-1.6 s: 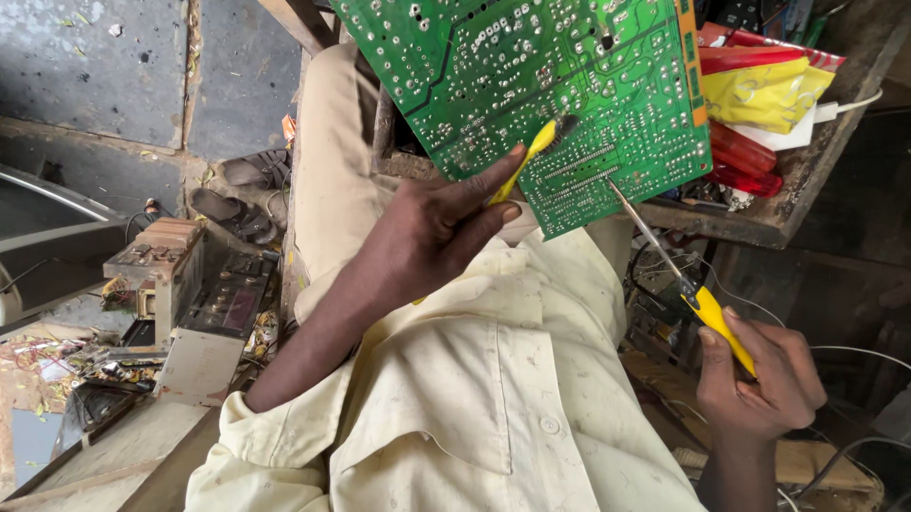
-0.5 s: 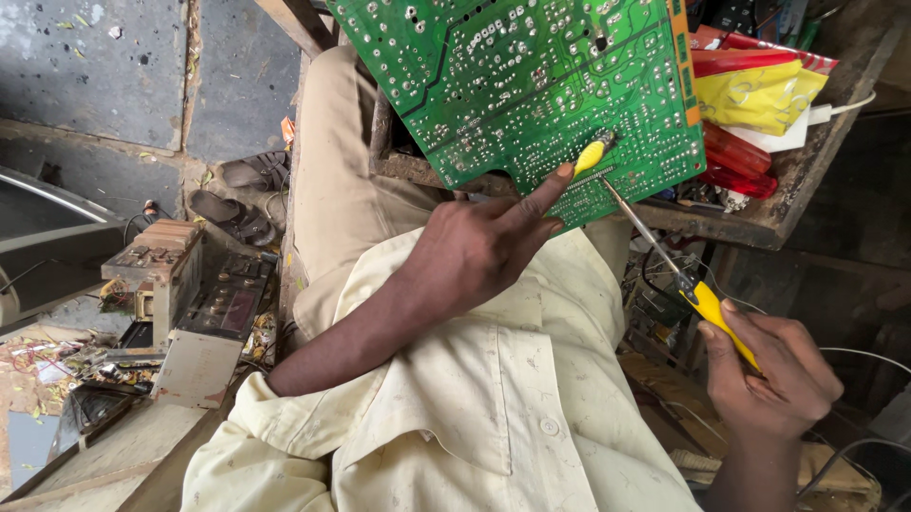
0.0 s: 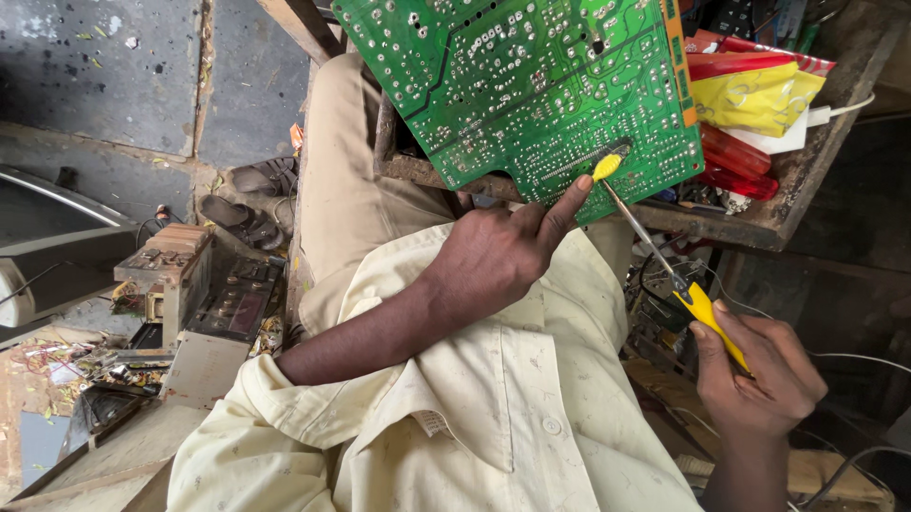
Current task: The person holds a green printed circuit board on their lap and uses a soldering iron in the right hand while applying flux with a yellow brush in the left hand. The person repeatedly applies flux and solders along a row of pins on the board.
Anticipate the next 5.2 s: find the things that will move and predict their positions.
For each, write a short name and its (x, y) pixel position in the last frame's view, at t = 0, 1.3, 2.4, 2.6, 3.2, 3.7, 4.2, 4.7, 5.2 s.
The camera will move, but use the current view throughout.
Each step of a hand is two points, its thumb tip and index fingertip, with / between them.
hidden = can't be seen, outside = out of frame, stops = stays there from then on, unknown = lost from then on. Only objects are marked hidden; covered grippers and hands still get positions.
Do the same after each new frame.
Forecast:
yellow toothbrush-style brush: (592, 178) (491, 162) (498, 171) (498, 173) (512, 184) (579, 173) (581, 179) (587, 194) (595, 263)
yellow-handled soldering iron: (682, 286) (688, 298) (684, 300) (683, 298) (687, 294) (684, 280) (674, 283) (871, 298) (714, 286)
left hand: (540, 237)/(576, 174) (495, 195)/(492, 123) (506, 203)/(502, 132) (506, 204)/(503, 132) (518, 214)/(516, 144) (561, 236)/(570, 167) (539, 240)/(564, 175) (553, 245)/(577, 198) (561, 305)/(594, 267)
right hand: (696, 317)/(721, 304) (705, 332)/(728, 324) (699, 329)/(724, 324) (699, 330)/(723, 324) (706, 326)/(729, 314) (707, 321)/(723, 307) (690, 316)/(712, 305) (836, 354)/(872, 341) (732, 329)/(752, 320)

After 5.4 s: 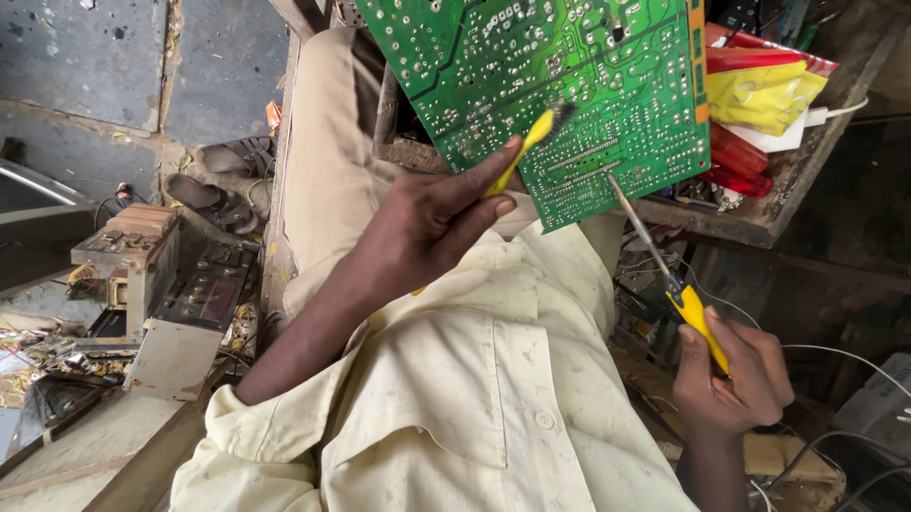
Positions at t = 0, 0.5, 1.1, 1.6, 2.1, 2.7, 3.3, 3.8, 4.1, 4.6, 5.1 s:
yellow toothbrush-style brush: (507, 176) (509, 184) (510, 184) (534, 196) (581, 175) (583, 214) (498, 172) (509, 182) (522, 186) (561, 176) (570, 178)
yellow-handled soldering iron: (675, 286) (669, 289) (666, 287) (663, 288) (652, 284) (688, 287) (660, 289) (660, 287) (665, 286) (665, 278) (657, 275)
left hand: (501, 211)/(509, 142) (510, 215)/(518, 141) (512, 215)/(521, 139) (530, 231)/(542, 162) (516, 234)/(567, 171) (555, 269)/(562, 258) (502, 206)/(501, 133) (510, 212)/(514, 143) (520, 219)/(526, 150) (540, 240)/(550, 168) (510, 238)/(553, 175)
right hand: (689, 323)/(712, 316) (682, 324)/(707, 318) (680, 323)/(703, 315) (670, 320)/(693, 312) (665, 320)/(686, 309) (696, 327)/(718, 320) (673, 324)/(696, 316) (670, 322)/(697, 309) (678, 319)/(702, 306) (680, 308)/(703, 295) (677, 309)/(696, 300)

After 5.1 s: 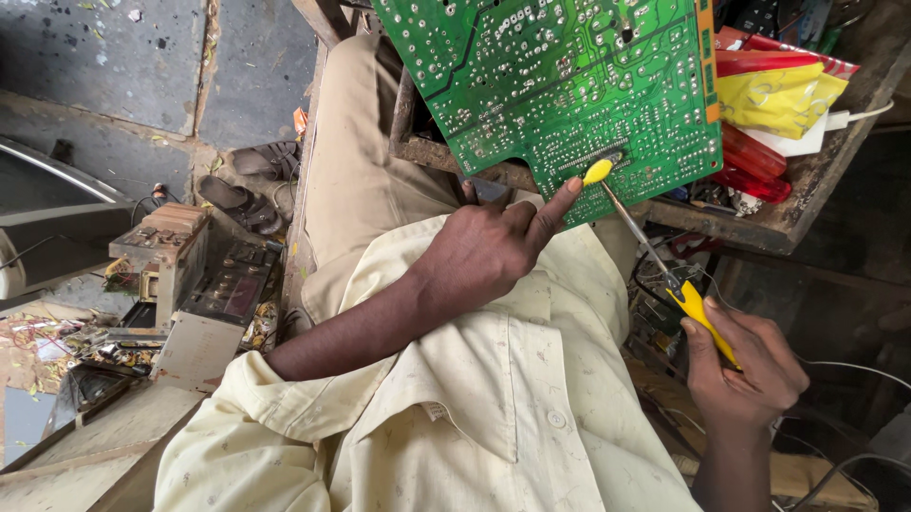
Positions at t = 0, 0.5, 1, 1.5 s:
yellow toothbrush-style brush: (585, 182) (594, 227) (517, 176) (516, 180)
yellow-handled soldering iron: (675, 283) (786, 302) (687, 298) (679, 294)
left hand: (525, 242)/(567, 179) (559, 271)/(583, 229) (510, 212)/(518, 148) (516, 216)/(522, 144)
right hand: (695, 318)/(715, 310) (780, 350)/(803, 344) (703, 331)/(725, 324) (695, 328)/(719, 321)

